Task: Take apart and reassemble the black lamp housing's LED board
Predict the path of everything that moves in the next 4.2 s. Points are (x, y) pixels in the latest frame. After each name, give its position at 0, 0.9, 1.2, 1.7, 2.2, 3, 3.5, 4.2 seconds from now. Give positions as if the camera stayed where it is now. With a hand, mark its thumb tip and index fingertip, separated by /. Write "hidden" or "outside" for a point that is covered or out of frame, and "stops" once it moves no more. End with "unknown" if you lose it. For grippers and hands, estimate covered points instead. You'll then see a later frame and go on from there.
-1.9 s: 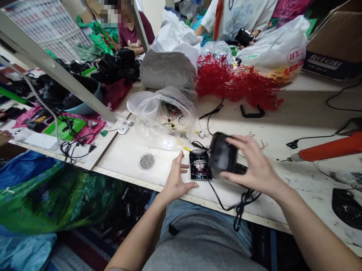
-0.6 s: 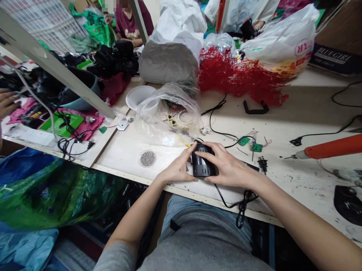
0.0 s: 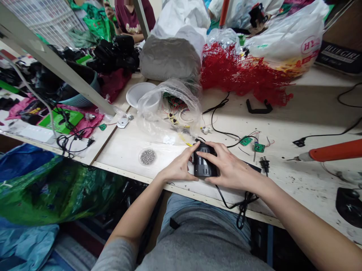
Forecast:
black lamp housing with LED board and power cord: (197, 166) (202, 160) (202, 161) (206, 166) (207, 164) (223, 182) (231, 188) (210, 165)
black lamp housing cover half: (206, 160) (207, 158) (204, 158) (210, 165) (211, 163) (230, 183) (238, 192) (215, 162)
left hand: (198, 179)/(199, 141) (213, 166)/(196, 138) (209, 164)/(189, 138) (206, 162)/(200, 150) (208, 158)/(197, 146) (213, 166)/(222, 169) (226, 166)/(232, 170) (214, 162)/(205, 155)
right hand: (206, 175)/(196, 153) (205, 177)/(198, 154) (225, 167)/(222, 153) (205, 181)/(209, 159) (205, 176)/(212, 159) (255, 157)/(228, 160) (249, 163)/(226, 166) (231, 175)/(226, 159)

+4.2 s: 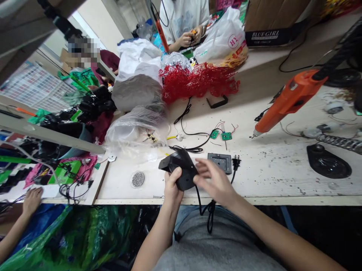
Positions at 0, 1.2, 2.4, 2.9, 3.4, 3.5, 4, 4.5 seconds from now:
black lamp housing with LED board and power cord: (181, 170) (179, 168) (195, 183) (198, 168) (186, 171) (186, 174) (188, 186) (190, 181)
black lamp housing cover half: (185, 166) (183, 164) (202, 184) (204, 168) (191, 163) (192, 172) (195, 187) (197, 184)
left hand: (180, 166)/(178, 162) (179, 169)/(174, 161) (187, 174)/(210, 183) unknown
right hand: (192, 173)/(193, 159) (182, 185)/(188, 161) (196, 157)/(189, 163) (176, 226)/(178, 207) (189, 193)/(184, 179) (196, 172)/(192, 153) (191, 168)/(180, 160) (191, 158)/(187, 157)

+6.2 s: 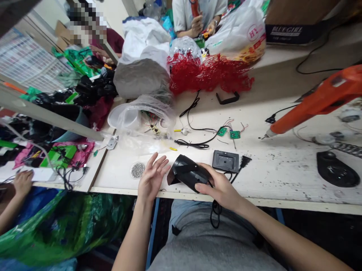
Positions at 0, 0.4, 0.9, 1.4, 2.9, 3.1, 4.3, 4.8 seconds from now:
black lamp housing with LED board and power cord: (189, 174) (191, 192) (191, 197) (192, 198) (193, 188) (193, 191) (199, 181) (200, 179)
black lamp housing cover half: (192, 169) (193, 185) (192, 187) (193, 188) (196, 180) (196, 183) (197, 169) (199, 166)
left hand: (161, 170)/(161, 153) (171, 186)/(184, 172) (177, 194)/(181, 176) (177, 180)/(181, 179) (188, 179)/(187, 169) (187, 175)/(186, 173) (209, 197)/(200, 169) (201, 191)/(201, 167)
right hand: (195, 184)/(193, 166) (199, 199)/(192, 179) (198, 206)/(192, 180) (195, 205)/(189, 176) (198, 195)/(196, 170) (197, 196)/(194, 171) (197, 185)/(195, 163) (198, 182)/(197, 164)

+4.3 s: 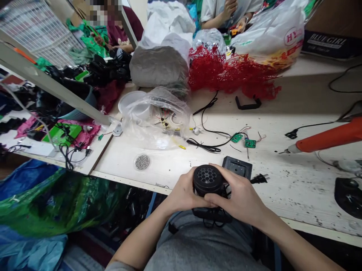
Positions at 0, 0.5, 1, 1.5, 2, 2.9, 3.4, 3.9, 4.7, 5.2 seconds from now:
black lamp housing with LED board and power cord: (208, 185) (210, 183) (206, 177) (217, 193) (213, 184) (212, 185) (199, 174) (198, 176) (198, 171) (197, 172)
black lamp housing cover half: (208, 172) (210, 169) (207, 164) (225, 196) (220, 188) (217, 190) (204, 176) (202, 178) (202, 174) (202, 174)
left hand: (218, 204)/(210, 172) (211, 196)/(211, 170) (209, 179)/(206, 167) (206, 172)/(232, 192) (200, 169)/(215, 179) (198, 183)/(215, 187) (196, 178)/(189, 164) (192, 181)/(192, 165) (193, 173)/(194, 163) (199, 184)/(194, 162)
right hand: (206, 189)/(207, 165) (208, 185)/(208, 167) (211, 159)/(209, 164) (230, 171)/(210, 174) (224, 171)/(211, 169) (219, 178)/(211, 167) (202, 184)/(199, 163) (205, 178)/(198, 164) (200, 181)/(195, 160) (201, 179)/(195, 160)

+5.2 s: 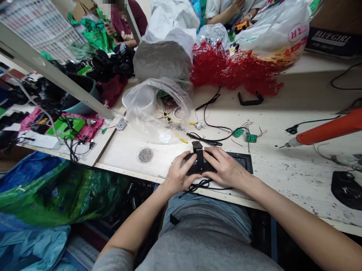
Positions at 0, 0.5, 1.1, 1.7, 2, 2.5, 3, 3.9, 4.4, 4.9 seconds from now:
black lamp housing with LED board and power cord: (200, 163) (206, 163) (214, 164) (196, 154) (194, 150) (193, 147) (192, 147) (194, 150) (198, 145) (202, 134)
black lamp housing cover half: (204, 166) (210, 167) (217, 167) (201, 152) (199, 148) (198, 142) (197, 142) (199, 145) (203, 141) (208, 134)
left hand: (201, 176)/(197, 154) (204, 179)/(198, 155) (193, 166)/(192, 164) (188, 144)/(199, 146) (190, 142)/(194, 142) (200, 148)/(186, 140) (192, 149)/(186, 146) (191, 154)/(189, 148) unknown
right hand: (203, 171)/(198, 152) (205, 173)/(203, 150) (216, 173)/(214, 150) (223, 152)/(222, 152) (211, 160)/(211, 165) (217, 157)/(212, 162) (215, 160)/(211, 165) (197, 169)/(209, 149) (209, 169)/(211, 152) (239, 184)/(225, 173)

